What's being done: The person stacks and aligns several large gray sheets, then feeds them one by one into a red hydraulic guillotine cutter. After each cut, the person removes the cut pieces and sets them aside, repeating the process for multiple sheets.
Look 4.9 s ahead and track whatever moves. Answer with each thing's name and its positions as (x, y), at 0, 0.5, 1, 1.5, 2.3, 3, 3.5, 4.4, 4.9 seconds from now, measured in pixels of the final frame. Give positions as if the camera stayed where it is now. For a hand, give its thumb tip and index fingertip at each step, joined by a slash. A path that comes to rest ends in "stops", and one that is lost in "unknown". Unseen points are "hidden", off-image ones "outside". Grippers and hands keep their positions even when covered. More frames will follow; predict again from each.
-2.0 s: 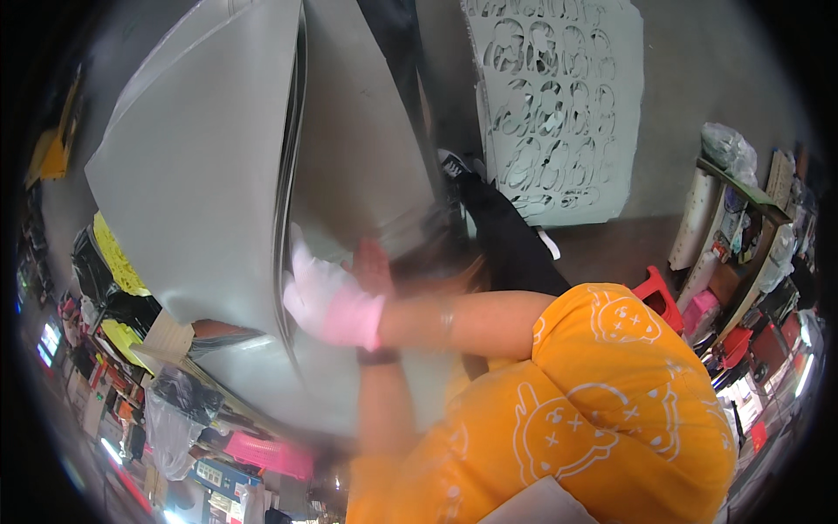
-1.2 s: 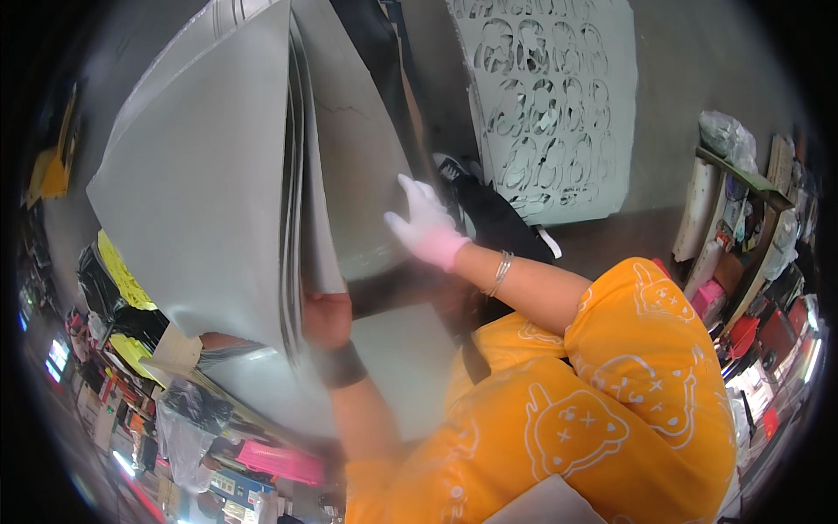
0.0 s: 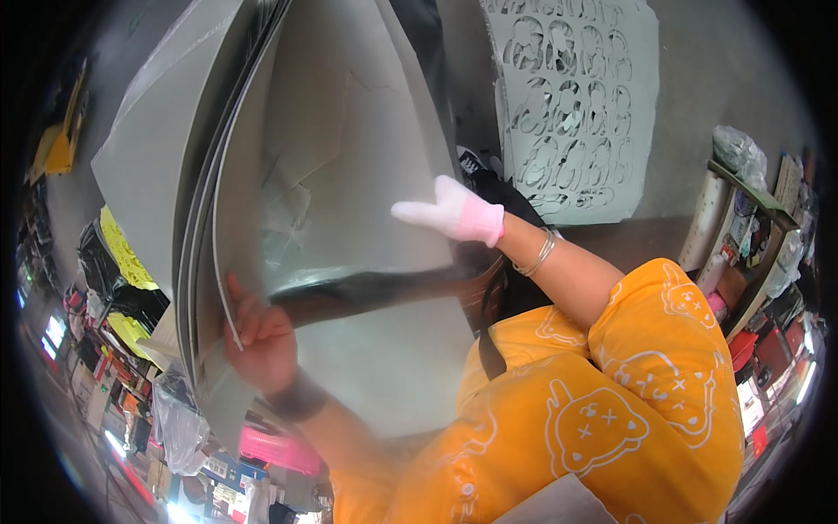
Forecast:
large gray sheet: (147, 170) (182, 175) (204, 192) (215, 169) (196, 162) (225, 177) (230, 174) (146, 192) (237, 192)
bunch of gray sheets: (209, 196) (267, 165) (290, 171) (326, 166) (301, 164) (365, 161) (357, 160) (215, 168) (397, 98)
left hand: (226, 321)/(230, 271) (284, 306)/(294, 274) (377, 255)/(384, 240) (306, 293)/(332, 257) (287, 283)/(300, 257) (318, 290)/(333, 272) (322, 289)/(344, 278) (263, 337)/(267, 294) (458, 312)/(464, 288)
right hand: (397, 213)/(403, 210) (276, 287)/(293, 281) (286, 253)/(324, 272) (376, 307)/(379, 297) (335, 302)/(333, 266) (428, 125)/(424, 110) (384, 148)/(408, 127) (251, 276)/(262, 263) (420, 206)/(428, 155)

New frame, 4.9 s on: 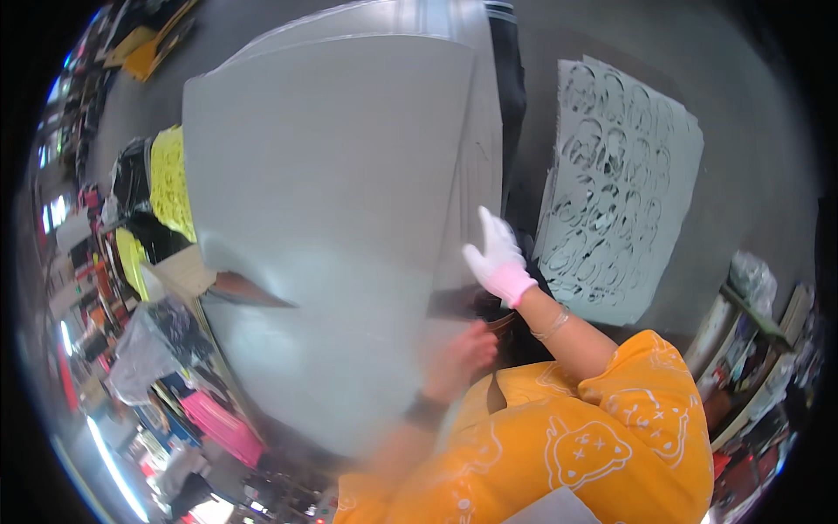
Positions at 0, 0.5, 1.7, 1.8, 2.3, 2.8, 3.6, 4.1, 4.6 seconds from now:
large gray sheet: (327, 170) (299, 204) (253, 220) (225, 261) outside outside outside outside outside
left hand: (467, 342)/(476, 326) (436, 421)/(434, 407) (464, 413)/(459, 404) (453, 415)/(447, 407) (409, 457)/(392, 451) (440, 483)/(420, 485) outside outside (627, 507)/(620, 504)
right hand: (468, 241)/(486, 205) (405, 208)/(433, 174) (348, 150)/(361, 122) (238, 200)/(236, 163) unknown

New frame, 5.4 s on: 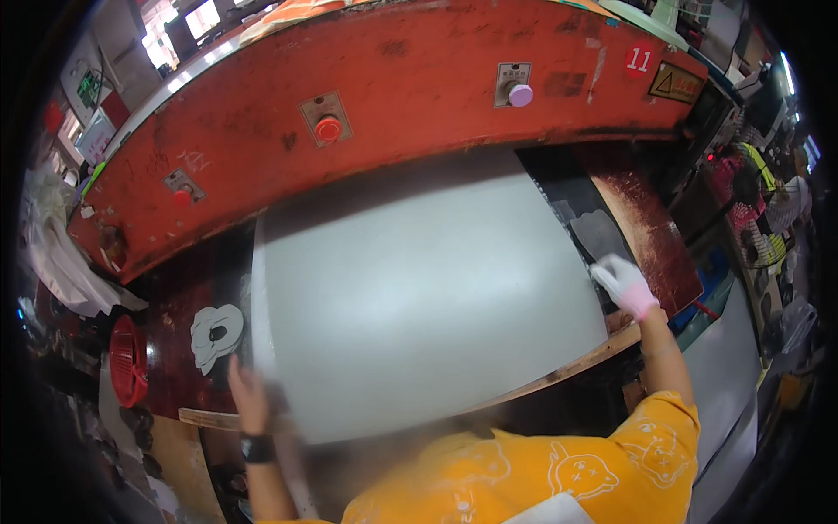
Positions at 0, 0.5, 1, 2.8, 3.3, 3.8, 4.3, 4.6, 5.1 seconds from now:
large gray sheet: (426, 301) (401, 262) (400, 268) (464, 310) (439, 328) (444, 344) (436, 296) (446, 272) (467, 262)
dark gray cutting die: (600, 238) (600, 238) (600, 238) (600, 238) (600, 238) (600, 238) (600, 238) (600, 238) (610, 259)
left hand: (257, 367)/(235, 351) (263, 311)/(247, 292) (271, 325)/(257, 313) outside (296, 482)/(289, 453) (255, 456)/(249, 416) (255, 356)/(252, 334) (270, 322)/(254, 300) (308, 347)/(297, 315)
right hand: (590, 267)/(597, 263) (550, 251)/(562, 254) (563, 255)/(569, 242) unknown

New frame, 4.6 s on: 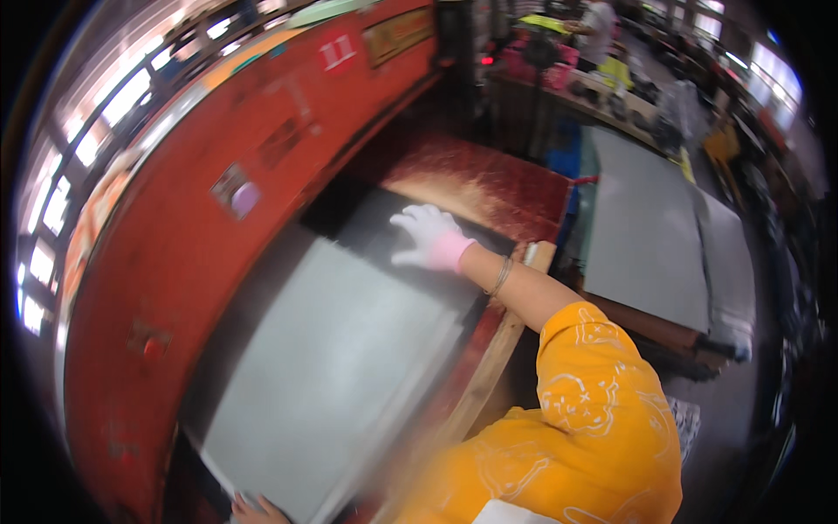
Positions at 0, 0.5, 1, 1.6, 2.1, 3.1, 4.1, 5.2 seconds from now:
large gray sheet: (321, 373) (326, 355) (288, 395) (263, 413) (263, 413) (290, 399) (295, 401) (300, 392)
dark gray cutting die: (432, 242) (438, 248) (269, 435) (260, 459) stops
white cutting board: (386, 426) (386, 426) (386, 426) (386, 426) (386, 426) (356, 453) (354, 456) (348, 458)
left hand: (260, 496)/(236, 489) (295, 494)/(268, 479) (310, 489)/(279, 475) (301, 507)/(289, 499) (296, 507)/(283, 498) (265, 507)/(241, 492) (289, 512)/(262, 498) (278, 514)/(267, 502)
right hand: (399, 263)/(396, 223) (429, 270)/(420, 230) (283, 443)/(258, 399) (263, 465)/(227, 430) (253, 469)/(225, 428) (410, 263)/(438, 241) (416, 286)/(442, 256) (416, 279)/(438, 251)

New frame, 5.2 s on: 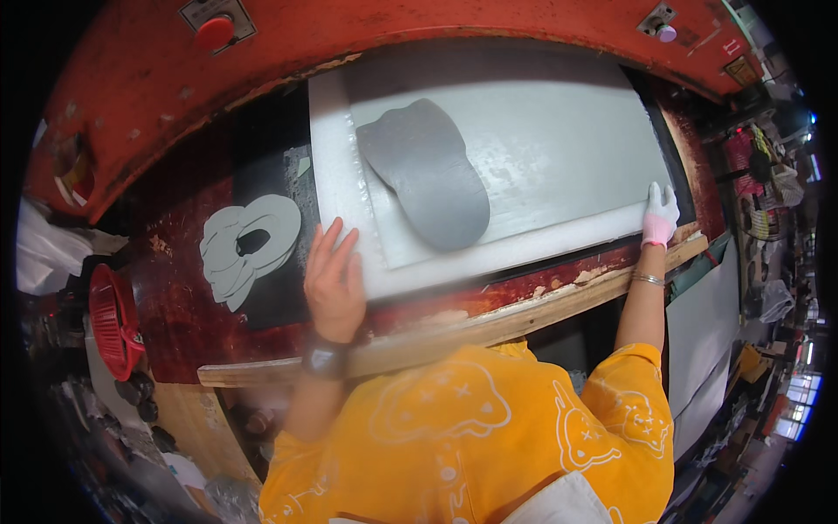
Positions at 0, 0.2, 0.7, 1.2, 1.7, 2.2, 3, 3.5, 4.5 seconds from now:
large gray sheet: (504, 157) (505, 150) (515, 142) stops
dark gray cutting die: (426, 173) (426, 173) (421, 182) (402, 189) (397, 72) (397, 72) (397, 72) (397, 72) (500, 176)
white cutting board: (511, 253) (513, 253) (467, 270) stops
red sliding press table with wooden handle: (471, 321) (471, 321) (471, 321) (471, 321) (471, 321) (469, 233) (438, 161) (448, 190) (480, 321)
left hand: (354, 258)/(355, 232) (363, 257)/(363, 231) (411, 267)/(407, 246) (409, 278)/(408, 260) (409, 285)/(410, 265) (424, 230)/(422, 224) (395, 160)/(393, 160) (407, 193)/(404, 198) (421, 277)/(415, 277)
right hand: (651, 184)/(668, 186) (642, 167)/(669, 157) (388, 180)/(401, 111) (384, 179)/(392, 109) (422, 150)/(438, 93) (656, 28)/(684, 44) (510, 155)/(512, 133) (497, 161)/(500, 146) (464, 168)/(477, 101)

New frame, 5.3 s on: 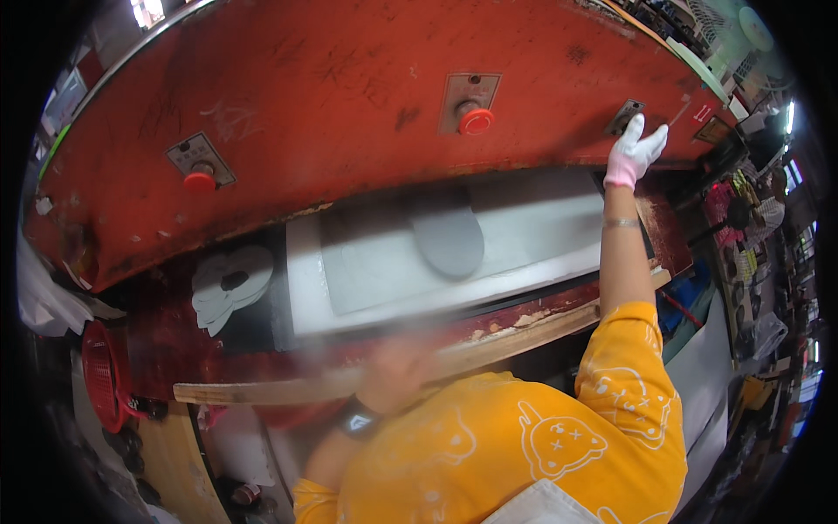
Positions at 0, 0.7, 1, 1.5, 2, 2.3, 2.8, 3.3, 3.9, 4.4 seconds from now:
dark gray cutting die: (445, 233) (445, 233) (445, 233) (445, 233) (499, 303) (527, 292) (524, 236) stops
red sliding press table with wooden handle: (452, 351) (446, 277) (442, 289) (469, 374) (479, 416) (479, 416) (480, 369) (469, 280) (479, 285) (493, 356)
left hand: (430, 357)/(426, 356) (391, 285)/(383, 291) (391, 296)/(386, 302) (431, 366)/(425, 368) (433, 387)/(429, 368) (433, 384)/(428, 366) (465, 383)/(466, 376) (428, 284)/(425, 285) (434, 288)/(422, 297) (460, 352)/(449, 356)
right hand: (633, 113)/(661, 122) (495, 287)/(494, 268) (491, 296)/(495, 276) (405, 250)/(428, 191) (463, 274)/(474, 211) (494, 270)/(510, 211) (608, 160)/(636, 149) (607, 159)/(630, 149) (526, 298)/(532, 271) (487, 247)/(510, 192)

